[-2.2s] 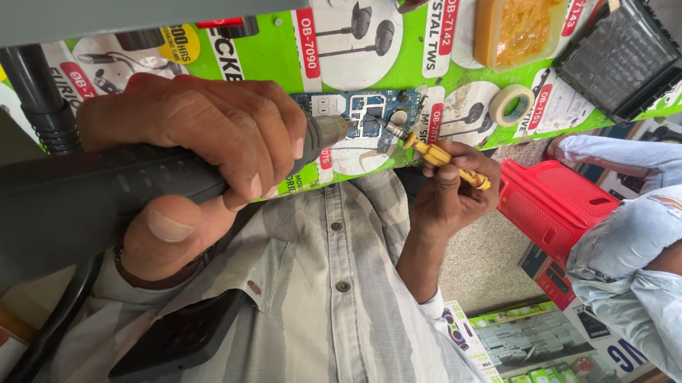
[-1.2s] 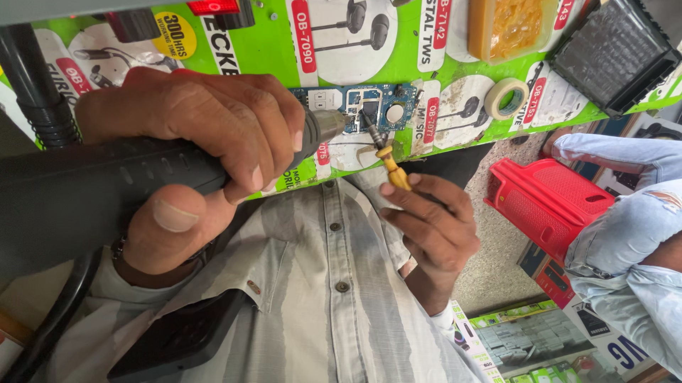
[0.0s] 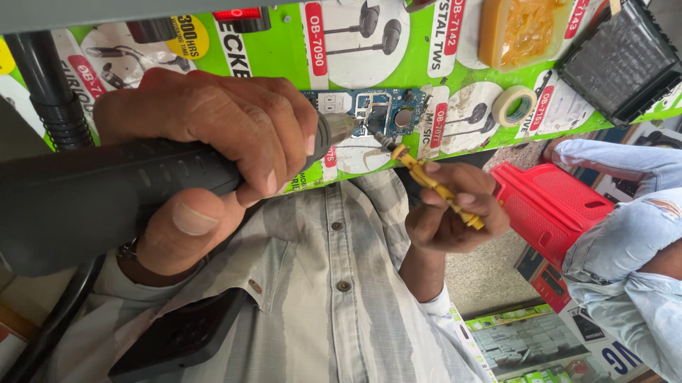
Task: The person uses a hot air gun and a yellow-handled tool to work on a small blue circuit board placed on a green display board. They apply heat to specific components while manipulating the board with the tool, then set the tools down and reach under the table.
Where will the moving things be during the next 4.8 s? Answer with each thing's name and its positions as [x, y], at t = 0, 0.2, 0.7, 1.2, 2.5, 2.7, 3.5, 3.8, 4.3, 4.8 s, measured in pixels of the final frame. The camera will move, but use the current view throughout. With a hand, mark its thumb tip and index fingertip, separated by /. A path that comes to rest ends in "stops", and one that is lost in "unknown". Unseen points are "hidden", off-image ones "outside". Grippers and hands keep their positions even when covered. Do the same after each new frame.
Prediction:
yellow-handled screwdriver: [422, 176] [412, 177] [435, 162] [442, 142] [447, 115] [450, 110] [434, 156] [432, 157] [432, 160] [439, 138]
left hand: [191, 218]/[258, 177] [188, 217]/[255, 179] [206, 219]/[257, 176] [200, 225]/[255, 178] [195, 218]/[257, 176] [195, 201]/[253, 172] [206, 196]/[253, 172] [201, 198]/[252, 170] [205, 194]/[255, 168] [198, 194]/[250, 168]
right hand: [434, 188]/[469, 198] [422, 190]/[454, 201] [445, 169]/[481, 172] [455, 146]/[485, 143] [460, 102]/[492, 100] [465, 91]/[496, 91] [452, 159]/[479, 162] [453, 166]/[481, 168] [454, 167]/[482, 169] [468, 136]/[482, 138]

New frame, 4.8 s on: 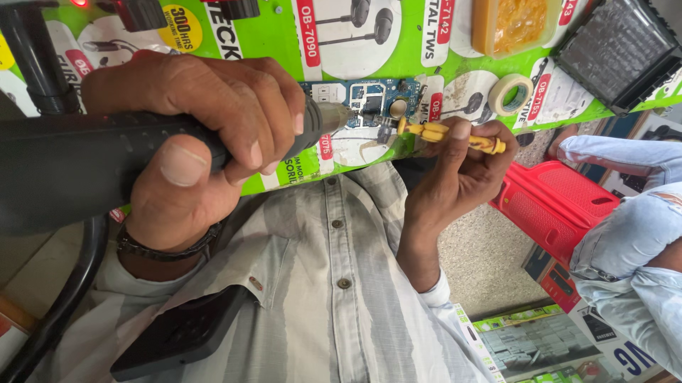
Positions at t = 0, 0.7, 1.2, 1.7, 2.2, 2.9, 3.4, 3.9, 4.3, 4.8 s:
yellow-handled screwdriver: [435, 132] [429, 160] [432, 178] [404, 170] [405, 172] [396, 175] [397, 180] [391, 177] [400, 181] [399, 178]
right hand: [464, 128]/[478, 130] [431, 178]/[457, 196] [449, 192]/[498, 205] [415, 184]/[441, 197] [419, 187]/[446, 204] [407, 192]/[426, 218] [408, 196]/[428, 226] [400, 194]/[419, 222] [410, 198]/[431, 226] [414, 193]/[430, 220]

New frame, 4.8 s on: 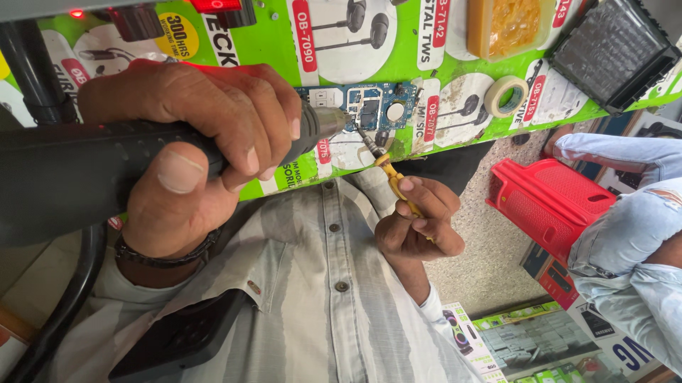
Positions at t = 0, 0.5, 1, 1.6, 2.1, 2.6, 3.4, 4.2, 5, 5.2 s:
black hot air gun: [143, 154] [162, 147] [163, 148] [166, 146] [170, 151] [162, 150] stops
yellow-handled screwdriver: [394, 180] [398, 181] [399, 180] [397, 180] [396, 180] [406, 175] [403, 172] [397, 180] [411, 173] [408, 171]
left hand: [182, 175]/[239, 161] [122, 159]/[229, 144] [128, 175]/[243, 148] [127, 178]/[248, 149] [127, 190]/[250, 152] [118, 190]/[246, 149] [122, 190]/[249, 153] [123, 189]/[248, 153] [123, 182]/[247, 151] [123, 182]/[247, 151]
right hand: [410, 194]/[426, 221] [409, 198]/[428, 221] [411, 196]/[430, 219] [409, 196]/[429, 222] [407, 196]/[428, 219] [421, 189]/[439, 202] [420, 187]/[434, 188] [408, 193]/[423, 200] [428, 187]/[444, 188] [420, 185]/[436, 187]

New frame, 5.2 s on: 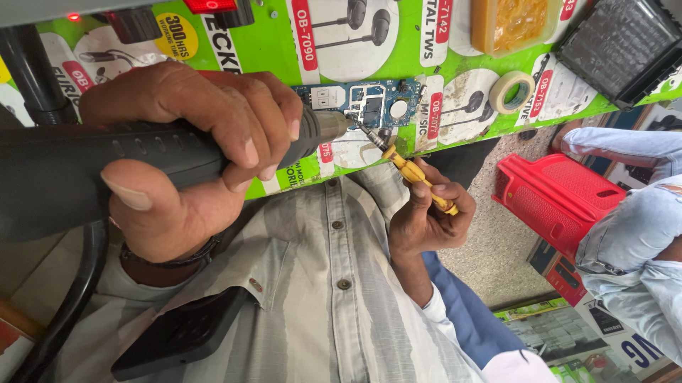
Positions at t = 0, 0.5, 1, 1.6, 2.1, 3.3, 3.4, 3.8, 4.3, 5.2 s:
black hot air gun: [151, 156] [155, 157] [156, 157] [155, 156] [149, 160] [150, 169] [150, 170] [151, 171] [153, 167] [154, 165]
yellow-handled screwdriver: [410, 170] [412, 173] [410, 168] [424, 161] [403, 155] [398, 147] [402, 150] [435, 154] [443, 143] [442, 159]
left hand: [113, 192]/[244, 155] [123, 199]/[246, 159] [130, 190]/[246, 159] [128, 192]/[243, 155] [130, 190]/[244, 156] [149, 199]/[250, 161] [152, 194]/[251, 158] [151, 196]/[252, 159] [151, 196]/[254, 164] [145, 190]/[250, 163]
right hand: [422, 183]/[439, 186] [421, 186]/[440, 191] [418, 184]/[438, 191] [434, 180]/[453, 184] [412, 170]/[432, 181] [403, 169]/[405, 190] [404, 173]/[405, 191] [443, 172]/[468, 183] [466, 153]/[473, 161] [471, 162]/[470, 192]

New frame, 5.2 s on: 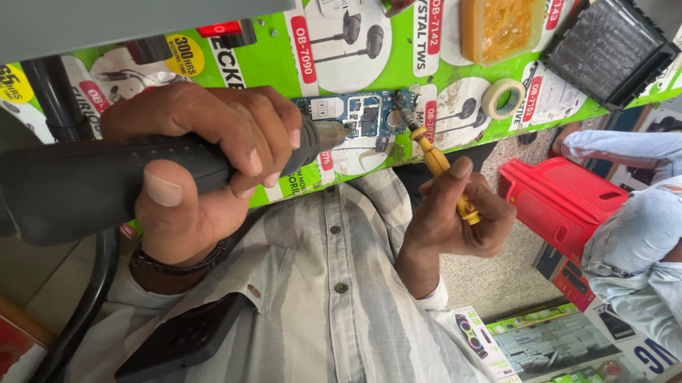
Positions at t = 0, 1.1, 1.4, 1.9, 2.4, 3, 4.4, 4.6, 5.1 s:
yellow-handled screwdriver: [436, 162] [432, 184] [418, 175] [415, 177] [411, 181] [411, 179] [414, 177] [415, 175] [382, 189]
left hand: [152, 188]/[247, 167] [160, 189]/[253, 165] [161, 194]/[250, 168] [160, 190]/[254, 163] [167, 192]/[254, 165] [164, 191]/[252, 164] [160, 197]/[253, 169] stops
right hand: [464, 164]/[465, 193] [448, 204]/[463, 193] [433, 196]/[447, 181] [426, 200]/[441, 189] [420, 204]/[437, 194] [421, 201]/[437, 193] [424, 200]/[439, 189] [428, 195]/[441, 186] [375, 210]/[392, 216]

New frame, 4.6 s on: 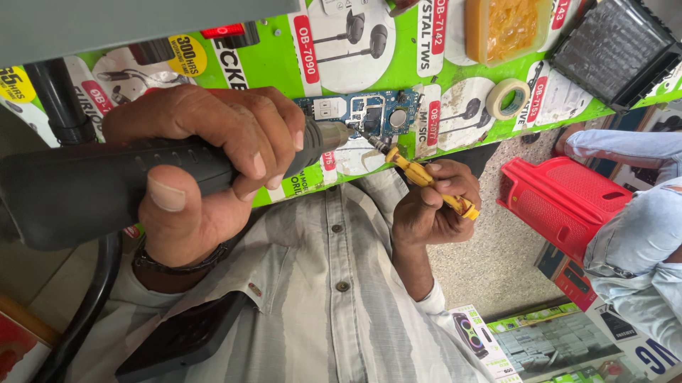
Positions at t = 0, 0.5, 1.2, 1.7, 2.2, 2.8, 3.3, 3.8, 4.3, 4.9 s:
black hot air gun: [161, 171] [161, 173] [170, 175] [163, 180] stops
yellow-handled screwdriver: [418, 174] [384, 188] [378, 187] [393, 184] [366, 190] [374, 186] [377, 186] [377, 185] [375, 184] [385, 185]
left hand: [158, 194]/[255, 167] [161, 198]/[251, 169] [165, 196]/[250, 164] [157, 202]/[249, 170] [166, 208]/[251, 171] [158, 194]/[252, 167] [118, 204]/[241, 167] [145, 206]/[246, 167] [153, 201]/[250, 167] [158, 201]/[253, 165]
right hand: [430, 195]/[444, 185] [377, 209]/[394, 215] [371, 202]/[379, 210] [400, 204]/[409, 204] [360, 205]/[364, 214] [377, 206]/[380, 211] [381, 203]/[384, 210] [384, 206]/[385, 210] [378, 202]/[381, 204] [389, 200]/[410, 201]

